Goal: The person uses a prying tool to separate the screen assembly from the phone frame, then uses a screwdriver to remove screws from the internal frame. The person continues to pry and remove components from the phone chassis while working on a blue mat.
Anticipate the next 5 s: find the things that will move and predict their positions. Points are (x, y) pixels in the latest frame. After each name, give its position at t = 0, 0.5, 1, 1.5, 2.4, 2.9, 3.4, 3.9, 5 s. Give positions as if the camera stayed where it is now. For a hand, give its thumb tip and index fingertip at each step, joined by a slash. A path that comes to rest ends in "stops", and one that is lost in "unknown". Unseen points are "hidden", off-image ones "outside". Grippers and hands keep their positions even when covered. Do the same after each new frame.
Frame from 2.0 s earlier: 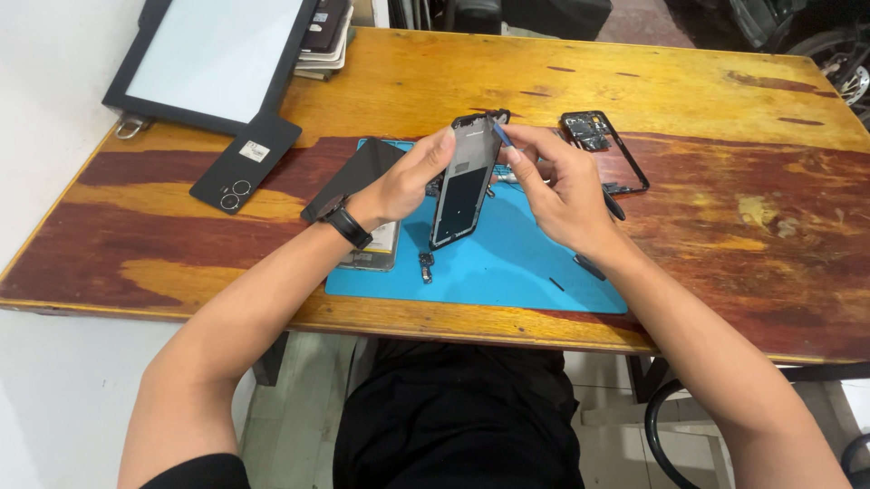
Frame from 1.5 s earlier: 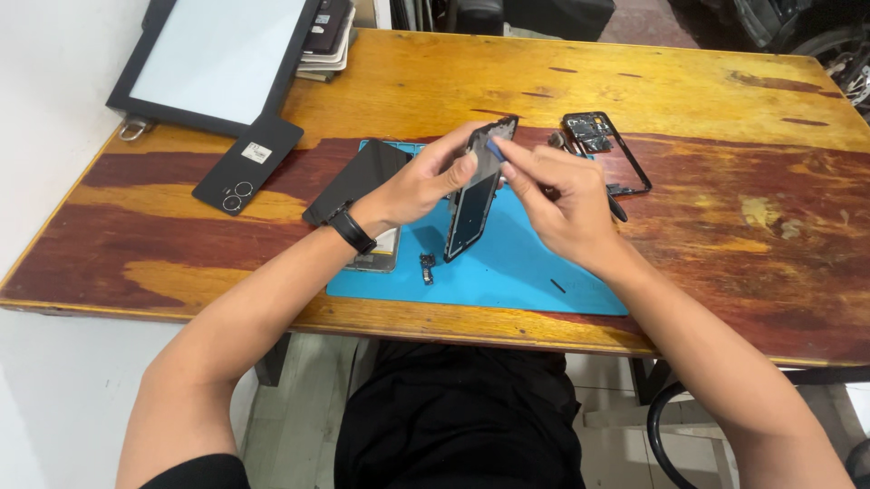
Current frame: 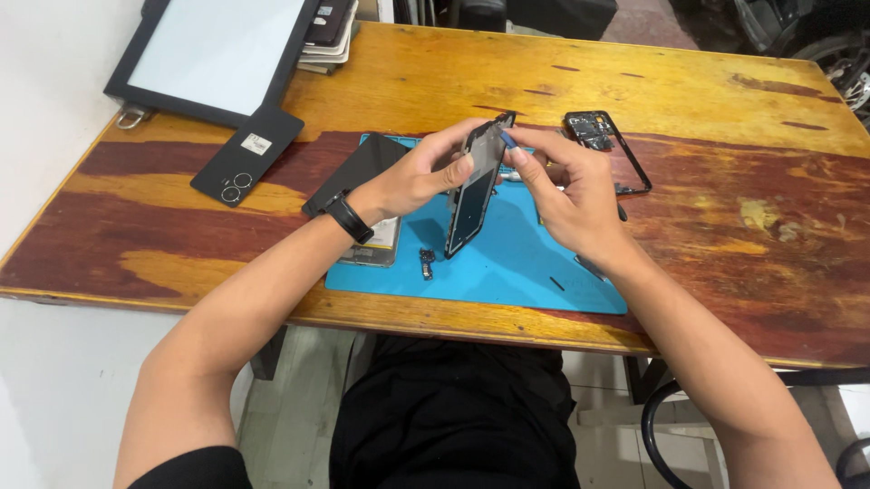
grey and black phone chassis: (476, 186) (477, 185) (478, 186) (479, 187) (462, 173) (458, 182) (453, 177) (453, 179) (441, 169)
blue-handled pry tool: (510, 141) (511, 141) (510, 141) (509, 141) (476, 107) (475, 117) (470, 155) (473, 154) (467, 216)
left hand: (466, 166)/(499, 125) (471, 172)/(502, 130) (467, 171)/(502, 133) (477, 175)/(504, 131) (475, 136)/(471, 112) (474, 155)/(467, 121) (463, 151)/(455, 113) (462, 160)/(456, 116) (443, 130)/(438, 127)
right hand: (514, 156)/(502, 132) (515, 156)/(503, 133) (516, 156)/(502, 132) (513, 153)/(502, 130) (486, 122)/(488, 118) (487, 127)/(484, 136) (480, 165)/(476, 162) (478, 159)/(472, 143) (490, 218)/(469, 217)

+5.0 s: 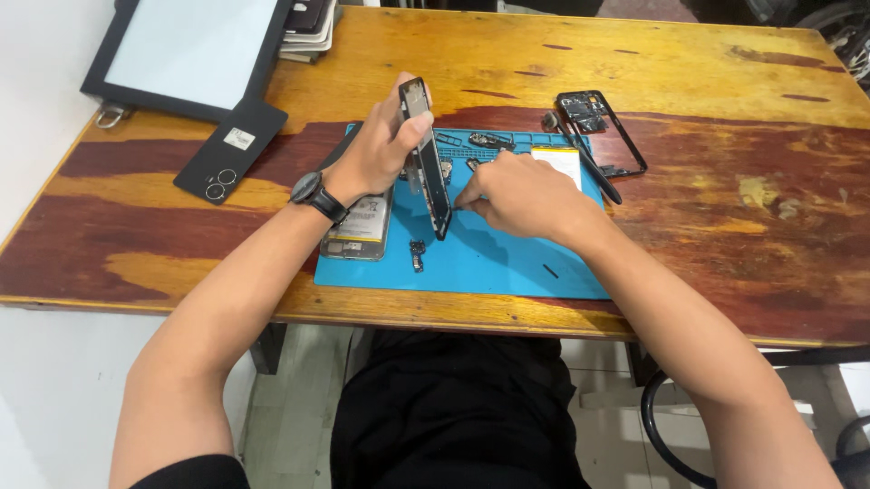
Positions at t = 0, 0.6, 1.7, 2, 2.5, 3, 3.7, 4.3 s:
grey and black phone chassis: (427, 159) (422, 160) (430, 162) (432, 161) (431, 160) (439, 166) stops
blue-handled pry tool: (457, 206) (458, 211) (458, 222) (459, 220) (441, 146) (450, 126) stops
left hand: (426, 118)/(422, 116) (421, 120)/(423, 117) (425, 125)/(429, 127) (426, 125)/(437, 119) (384, 88)/(463, 98) (402, 105)/(459, 134) (407, 107)/(467, 122) (407, 104)/(467, 121)
right hand: (480, 208)/(459, 208) (474, 211)/(456, 215) (468, 229)/(461, 227) (468, 229)/(461, 225) (445, 161)/(431, 135) (454, 140)/(444, 104) (451, 145)/(446, 120) (451, 143)/(447, 118)

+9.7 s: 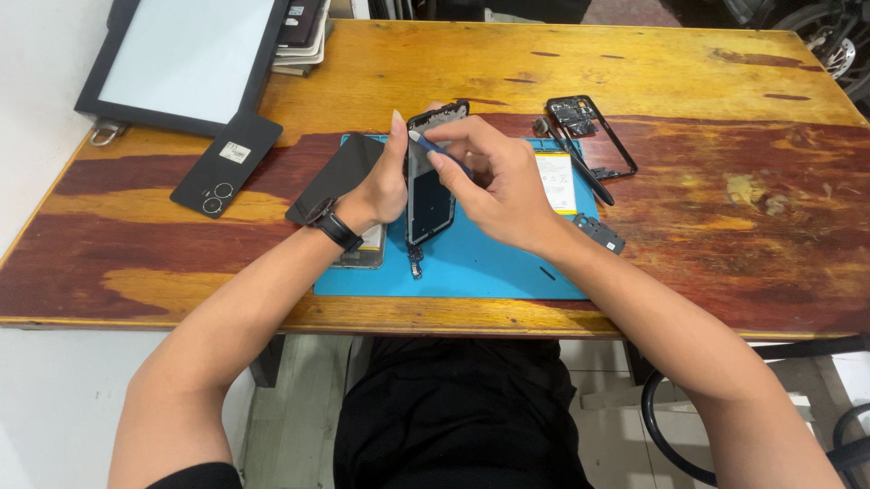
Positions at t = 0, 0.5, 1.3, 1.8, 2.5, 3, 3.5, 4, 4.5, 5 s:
blue-handled pry tool: (430, 145) (430, 146) (429, 147) (435, 136) (431, 141) (428, 145) (428, 146) (427, 147) (427, 154) (419, 172)
left hand: (394, 118)/(456, 128) (391, 119)/(454, 121) (393, 117)/(457, 130) (394, 115)/(456, 129) (401, 119)/(453, 144) (396, 114)/(457, 124) (395, 114)/(459, 126) (398, 113)/(465, 125) (394, 108)/(471, 132) (378, 97)/(459, 129)
right hand: (435, 161)/(432, 136) (435, 161)/(432, 136) (435, 163)/(431, 139) (438, 150)/(434, 123) (437, 156)/(428, 130) (435, 160)/(425, 130) (433, 157)/(423, 129) (436, 160)/(424, 131) (431, 164)/(418, 140) (420, 183)/(404, 164)

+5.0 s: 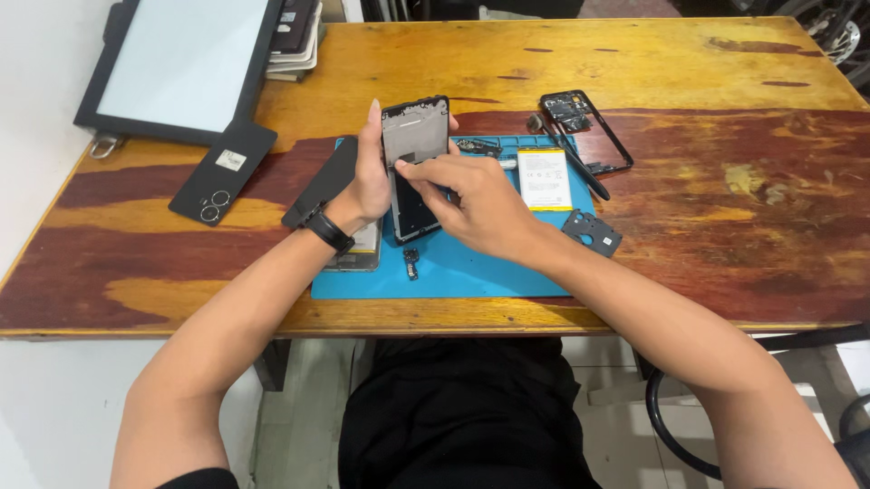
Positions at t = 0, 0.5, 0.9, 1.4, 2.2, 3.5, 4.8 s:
blue-handled pry tool: (412, 174) (408, 194) (410, 186) (412, 198) (418, 229) (416, 237) (421, 220)
right hand: (414, 185)/(396, 167) (412, 203)/(396, 191) (413, 197)/(398, 179) (413, 206)/(403, 197) (417, 238)/(407, 227) (414, 244)/(408, 238) (415, 226)/(410, 215)

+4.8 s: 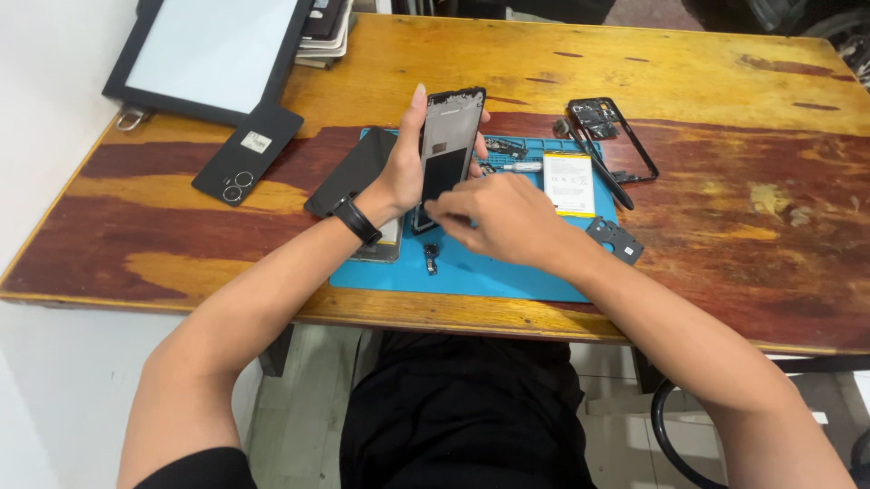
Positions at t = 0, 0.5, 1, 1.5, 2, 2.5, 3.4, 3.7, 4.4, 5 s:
grey and black phone chassis: (446, 159) (447, 163) (444, 162) (445, 161) (447, 166) (452, 166) (457, 171) stops
blue-handled pry tool: (443, 216) (447, 201) (442, 207) (452, 185) (458, 177) (464, 175) (470, 179) (472, 170) (468, 159) (477, 148)
left hand: (414, 88)/(486, 120) (416, 96)/(487, 124) (406, 92)/(481, 125) (415, 93)/(482, 127) (419, 99)/(485, 131) (429, 99)/(491, 133) (430, 107)/(493, 140) (429, 109)/(488, 141) (431, 126)/(490, 143) (422, 116)/(482, 132)
right hand: (438, 222)/(433, 210) (442, 208)/(436, 197) (436, 211)/(433, 202) (440, 196)/(435, 177) (445, 183)/(442, 165) (451, 185)/(446, 164) (453, 185)/(450, 166) (459, 178)/(456, 157) (457, 171)/(462, 150) (471, 153)/(476, 140)

